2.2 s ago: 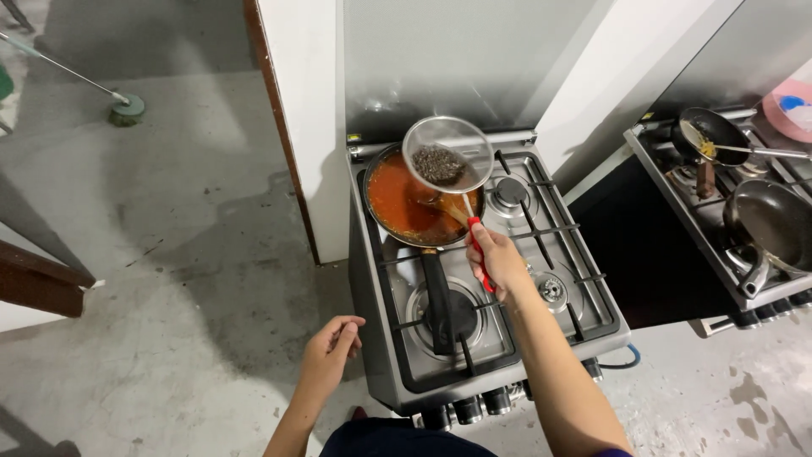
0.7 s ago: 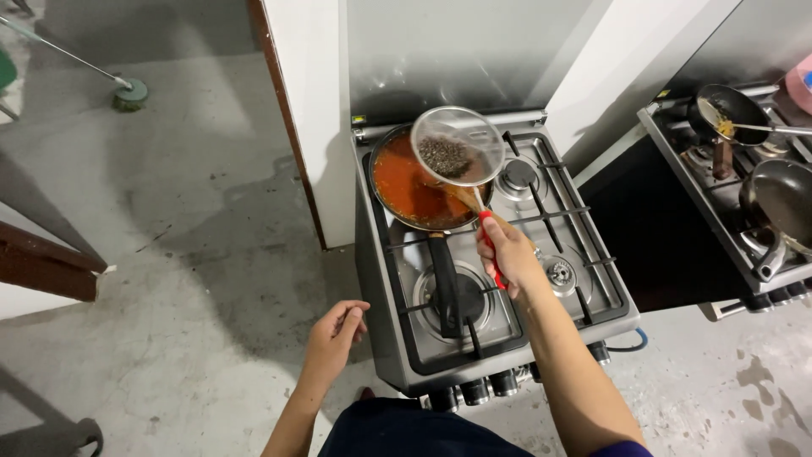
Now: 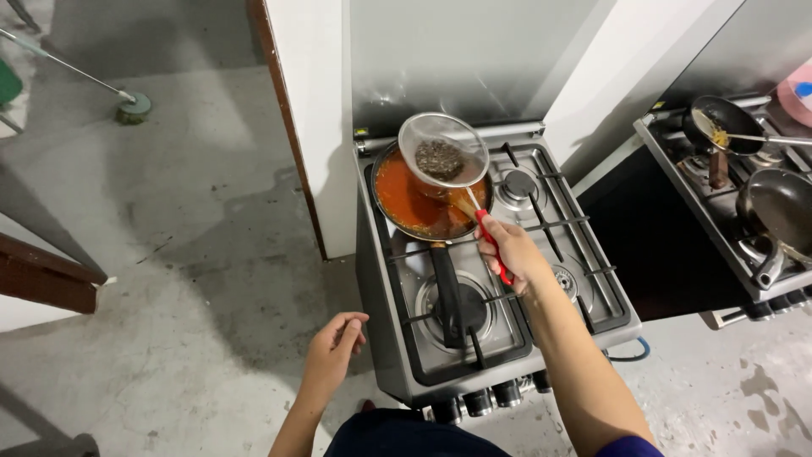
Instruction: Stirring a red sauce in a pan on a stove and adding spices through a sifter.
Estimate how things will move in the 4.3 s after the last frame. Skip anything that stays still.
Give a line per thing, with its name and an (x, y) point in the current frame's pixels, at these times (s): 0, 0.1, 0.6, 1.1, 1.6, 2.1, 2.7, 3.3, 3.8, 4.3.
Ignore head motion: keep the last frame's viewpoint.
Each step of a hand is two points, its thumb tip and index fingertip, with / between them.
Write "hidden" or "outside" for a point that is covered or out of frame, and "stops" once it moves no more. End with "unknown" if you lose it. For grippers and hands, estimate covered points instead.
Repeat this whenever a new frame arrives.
mesh sifter with red handle: (447, 157) (463, 145) (446, 142) (451, 139) (438, 144) (460, 157) (459, 162) (465, 144) (427, 178) (439, 187)
left hand: (354, 321)/(366, 319) (353, 320)/(366, 318) (352, 322)/(364, 320) (351, 320)/(363, 319) (343, 319)/(356, 318) (343, 319)/(355, 317) (345, 318)/(357, 317) (348, 306)/(359, 305) (421, 172)/(424, 161) (415, 169)/(415, 156)
right hand: (489, 215)/(481, 234) (488, 212)/(481, 231) (485, 197)/(478, 218) (477, 194)/(468, 215) (471, 199)/(463, 222) (493, 216)/(486, 238) (497, 223)/(488, 245) (501, 207)/(494, 228) (473, 243)/(469, 265) (477, 247)/(474, 271)

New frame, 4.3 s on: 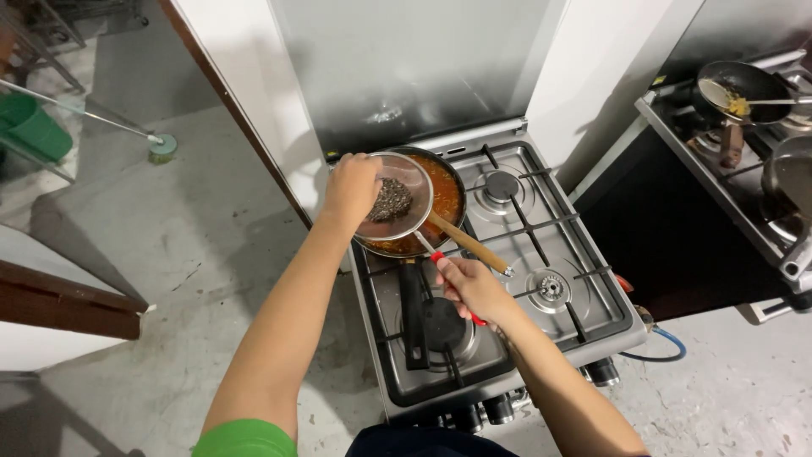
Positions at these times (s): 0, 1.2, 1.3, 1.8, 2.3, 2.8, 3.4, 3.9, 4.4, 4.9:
mesh sifter with red handle: (395, 203) (394, 166) (405, 156) (399, 159) (402, 163) (391, 169) (394, 166) (390, 164) (394, 171) (400, 172)
left hand: (377, 187)/(374, 173) (320, 149)/(328, 147) (320, 147)/(336, 147) (307, 142)/(343, 153) (306, 144)/(349, 154) (309, 157)/(356, 169) (311, 159)/(356, 167) (318, 161)/(357, 173) stops
right hand: (441, 260)/(442, 285) (447, 223)/(445, 247) (446, 222)/(444, 246) (447, 218)/(445, 243) (452, 222)/(449, 247) (444, 228)/(443, 253) stops

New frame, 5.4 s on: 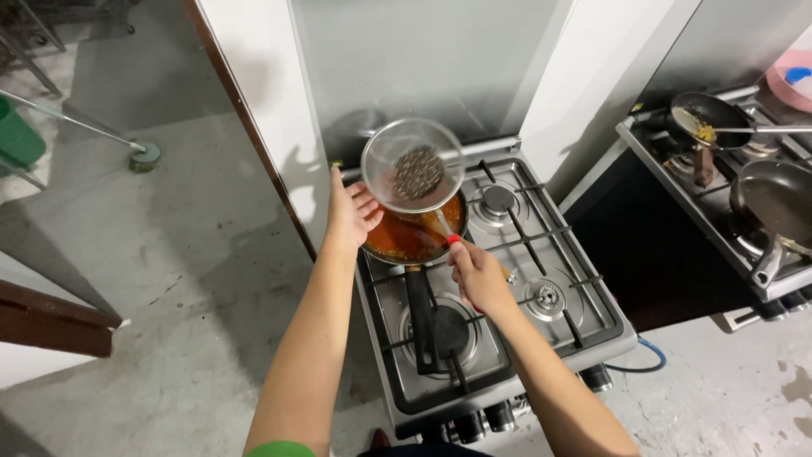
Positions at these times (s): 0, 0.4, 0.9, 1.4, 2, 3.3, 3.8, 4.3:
mesh sifter with red handle: (417, 174) (413, 180) (423, 177) (410, 190) (413, 186) (414, 191) (430, 171) (408, 182)
left hand: (335, 169)/(367, 181) (337, 170)/(370, 183) (334, 172)/(365, 182) (332, 170)/(360, 184) (331, 168)/(362, 181) (286, 351)/(291, 359) (267, 375)/(272, 379) (272, 370)/(276, 369)
right hand: (454, 244)/(449, 266) (452, 245)/(448, 267) (456, 242)/(449, 258) (455, 242)/(452, 265) (455, 240)/(450, 263) (456, 241)/(453, 263) (455, 226)/(450, 249) (450, 228)/(446, 251)

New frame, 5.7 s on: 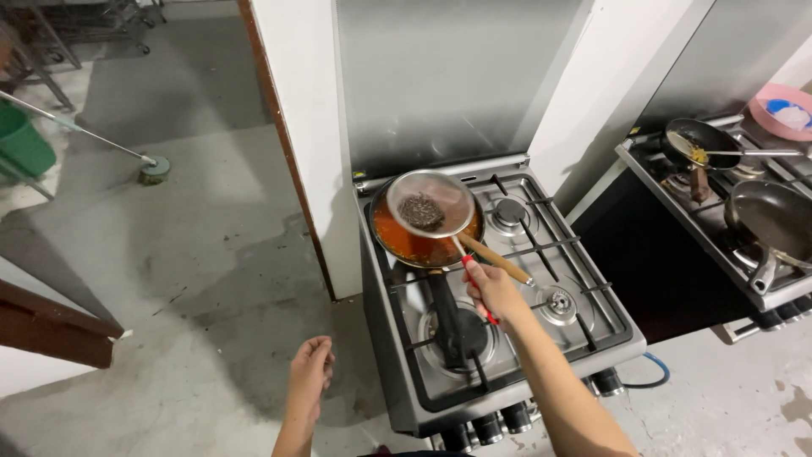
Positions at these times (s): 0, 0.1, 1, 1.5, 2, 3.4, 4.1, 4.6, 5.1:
mesh sifter with red handle: (434, 211) (442, 212) (460, 214) (461, 207) (460, 209) (480, 209) (487, 196) (613, 308) outside
wooden spoon: (482, 251) (482, 251) (482, 251) (460, 248) (472, 250) (485, 269) stops
left hand: (325, 342)/(330, 342) (336, 340)/(340, 340) (435, 290)/(437, 280) (417, 268)/(417, 273) (411, 268)/(412, 275) (432, 289)/(420, 291) (426, 289)/(410, 275) (484, 375)/(476, 361) outside
right hand: (469, 265)/(464, 286) (474, 260)/(468, 281) (447, 283)/(429, 280) (481, 279)/(474, 251) (490, 272)/(470, 242) (482, 183)/(461, 190) (486, 232)/(487, 210) (593, 401)/(614, 370) outside

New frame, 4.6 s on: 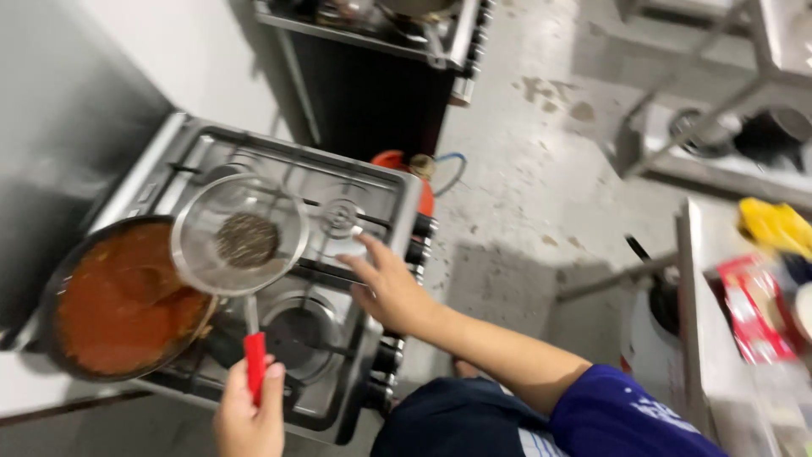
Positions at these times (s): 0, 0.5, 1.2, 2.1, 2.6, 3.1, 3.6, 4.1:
mesh sifter with red handle: (241, 246) (563, 238) outside outside outside outside hidden hidden
left hand: (276, 369)/(264, 362) (462, 340)/(449, 327) (703, 313)/(691, 302) (663, 305)/(646, 292) (629, 312)/(613, 301) (472, 315)/(462, 295) (282, 393)/(280, 385) (207, 373)/(217, 371)
right hand: (355, 289)/(336, 257) (519, 321)/(513, 308) (778, 428)/(778, 409) outside (768, 415)/(765, 417) (658, 384)/(644, 367) (489, 354)/(477, 336) (319, 282)/(301, 256)

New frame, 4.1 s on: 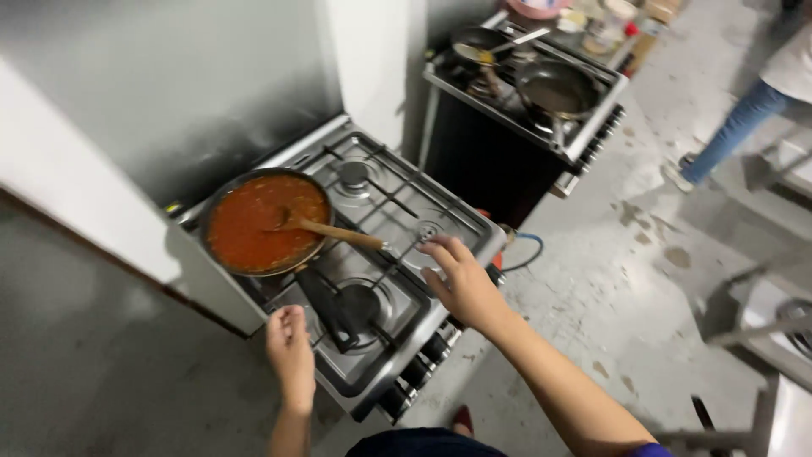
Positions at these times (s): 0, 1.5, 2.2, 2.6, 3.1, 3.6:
wooden spoon: (330, 231) (314, 217) (307, 209) (308, 207) (318, 166) (284, 174)
left hand: (295, 310)/(299, 313) (302, 326)/(319, 318) (294, 328)/(313, 320) (296, 329)/(314, 319) (303, 330)/(321, 323) (313, 333)/(329, 325)
right hand: (422, 275)/(418, 250) (334, 226)/(314, 211) (325, 221)/(307, 204) (328, 216)/(305, 201) (357, 182)/(345, 169) (323, 181)/(297, 170)

